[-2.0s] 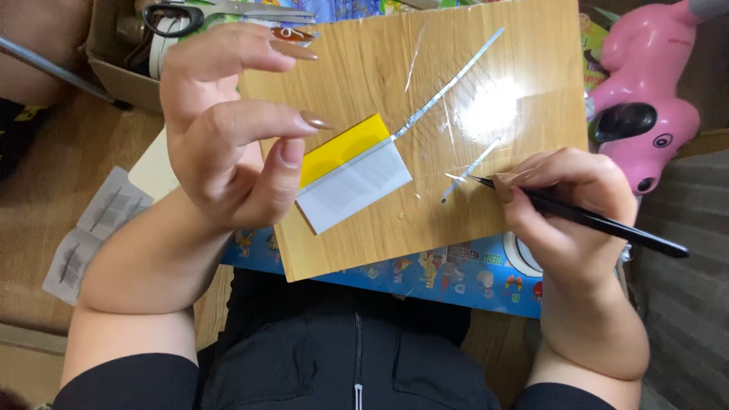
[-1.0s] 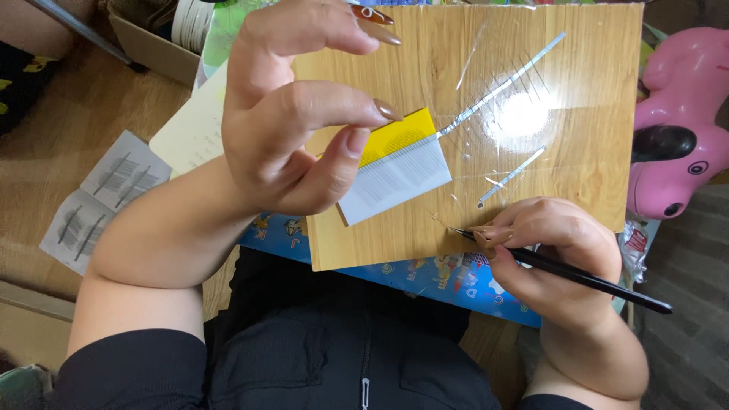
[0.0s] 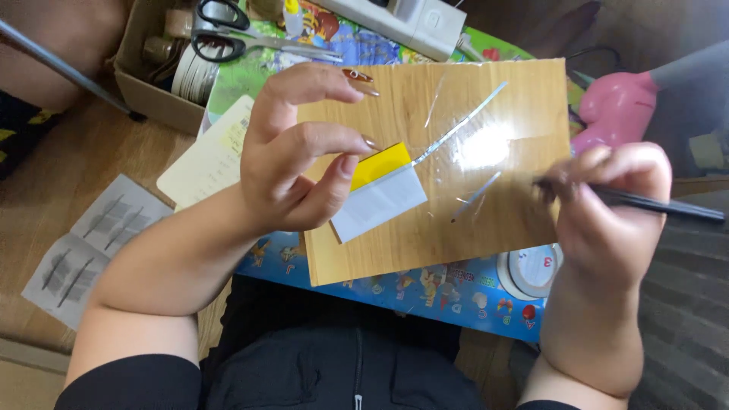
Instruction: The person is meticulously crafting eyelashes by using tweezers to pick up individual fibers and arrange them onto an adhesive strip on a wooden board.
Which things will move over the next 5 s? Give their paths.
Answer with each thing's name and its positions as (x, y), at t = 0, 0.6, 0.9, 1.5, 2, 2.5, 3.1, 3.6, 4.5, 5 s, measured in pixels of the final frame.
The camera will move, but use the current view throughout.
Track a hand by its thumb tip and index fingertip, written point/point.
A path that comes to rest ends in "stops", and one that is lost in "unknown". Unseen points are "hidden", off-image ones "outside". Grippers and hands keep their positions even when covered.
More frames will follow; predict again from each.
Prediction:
black tweezers: (629, 199) (586, 137) (615, 143) (611, 148) (613, 149) (612, 149) (612, 147) (634, 155) (497, 342) (462, 342)
left hand: (345, 149)/(364, 151) (346, 150)/(362, 149) (340, 148)/(357, 144) (287, 33)/(302, 25) (294, 34)/(315, 38) (298, 36)/(320, 41) (296, 38)/(318, 44) (300, 39)/(315, 37) outside/(390, 334) (408, 335)/(409, 324)
right hand: (567, 177)/(605, 179) (529, 116)/(544, 116) (553, 115)/(584, 107) (562, 127)/(565, 129) (557, 130)/(567, 126) (561, 130)/(571, 124) (561, 128)/(570, 121) (590, 128)/(603, 132) (472, 355)/(479, 331) (458, 371)/(460, 361)

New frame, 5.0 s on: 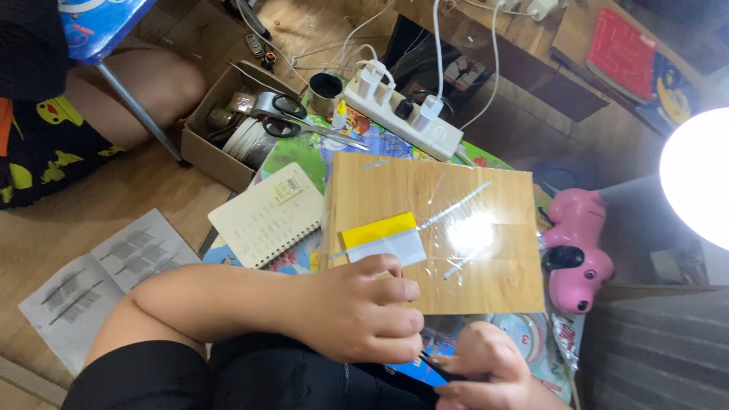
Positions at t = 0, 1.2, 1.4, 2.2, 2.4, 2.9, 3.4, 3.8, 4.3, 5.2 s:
black tweezers: (447, 374) hidden hidden (527, 391) (495, 396) (561, 380) (563, 345) (611, 391) (598, 331) (519, 261)
left hand: (408, 341)/(408, 339) (225, 306)/(196, 281) (240, 310)/(217, 263) (255, 358)/(237, 363) (238, 311)/(245, 307) (263, 273)/(277, 245) (310, 251)/(311, 192) (289, 228)/(278, 179) (342, 158)/(358, 169) (375, 141)/(385, 140)
right hand: (441, 402)/(444, 389) outside/(690, 402) unknown

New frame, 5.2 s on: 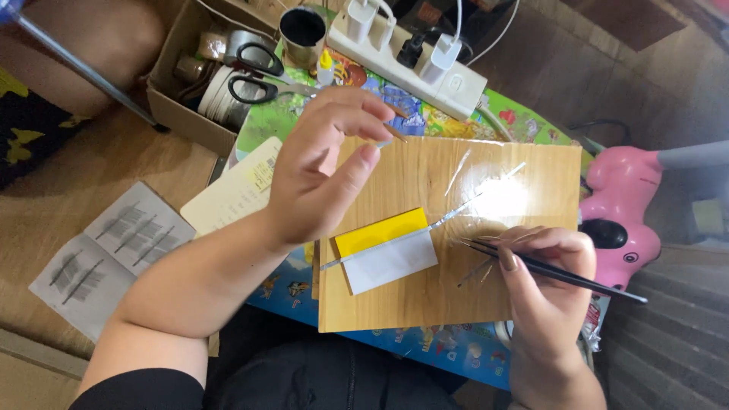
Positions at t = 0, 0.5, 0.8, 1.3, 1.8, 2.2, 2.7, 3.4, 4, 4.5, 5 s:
black tweezers: (556, 272) (524, 284) (523, 281) (558, 283) (528, 296) (509, 290) (510, 290) (469, 289) stops
left hand: (371, 145)/(386, 140) (366, 141)/(381, 141) (367, 142)/(382, 143) (390, 172)/(403, 141) (387, 215)/(381, 149) (359, 214)/(344, 147) (353, 214)/(343, 137) (350, 230)/(321, 126) (351, 234)/(326, 128) (345, 242)/(327, 129) (347, 254)/(335, 134)
right hand: (503, 252)/(532, 247) (476, 264)/(493, 255) (476, 261)/(492, 256) (505, 264)/(535, 256) (474, 276)/(508, 273) (455, 276)/(487, 270) (453, 272)/(488, 269) (417, 276)/(451, 265) (414, 279)/(447, 265) stops

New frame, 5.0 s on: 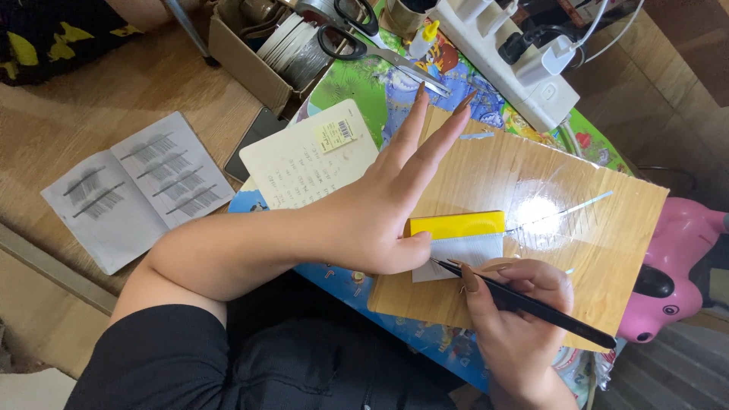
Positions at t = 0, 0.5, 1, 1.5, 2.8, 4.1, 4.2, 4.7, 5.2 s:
black tweezers: (524, 303) (523, 303) (525, 304) (525, 305) (612, 295) (606, 297) (620, 304) (543, 290) (535, 286)
right hand: (468, 278)/(506, 274) (469, 278)/(505, 274) (471, 278)/(508, 277) (469, 277)/(507, 278) (563, 257)/(606, 263) (550, 255)/(590, 262) (557, 259)/(599, 267) (481, 270)/(519, 265) (477, 268)/(515, 261)

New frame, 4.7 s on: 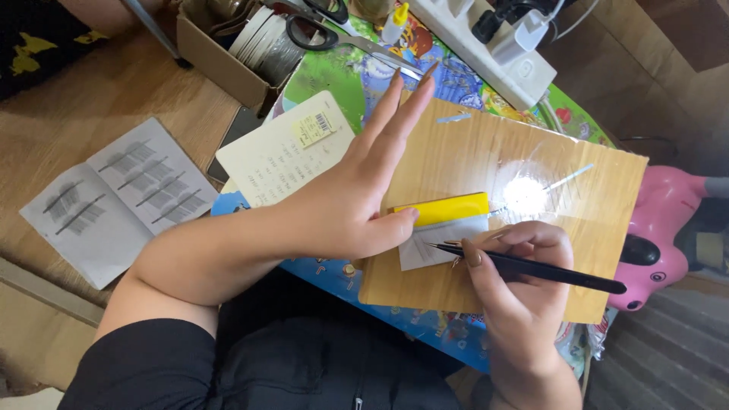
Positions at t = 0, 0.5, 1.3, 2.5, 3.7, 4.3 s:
black tweezers: (530, 268) (522, 264) (521, 264) (595, 312) (625, 292) (540, 271)
left hand: (410, 213)/(430, 83) (413, 213)/(430, 82) (409, 217)/(438, 88) (418, 223)/(440, 94) (419, 221)/(433, 94) (421, 200)/(429, 91)
right hand: (468, 253)/(505, 245) (465, 251)/(502, 242) (460, 250)/(499, 242) (530, 271)/(585, 275) (554, 243)/(608, 258) (479, 253)/(521, 254)

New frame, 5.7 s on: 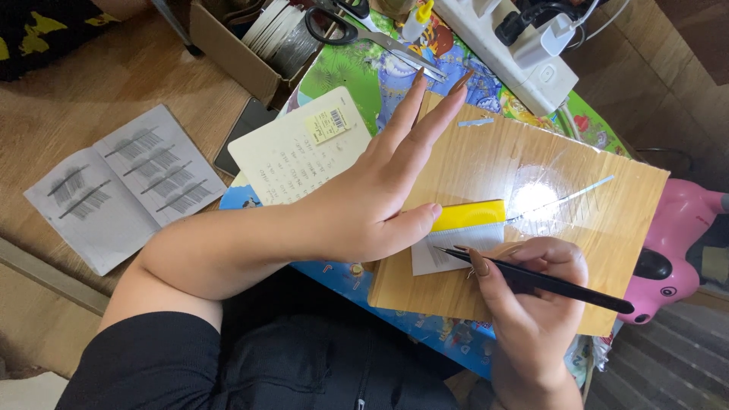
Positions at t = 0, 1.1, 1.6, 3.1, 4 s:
black tweezers: (535, 279) (631, 306) (608, 284) (531, 294) (529, 294)
left hand: (437, 207)/(460, 95) (434, 231)/(460, 98) (436, 232)/(456, 97) (439, 211)/(459, 94) (440, 228)/(467, 102)
right hand: (478, 265)/(517, 261) (576, 253)/(623, 274) (555, 239)/(605, 247) (473, 265)/(514, 269) (472, 265)/(511, 271)

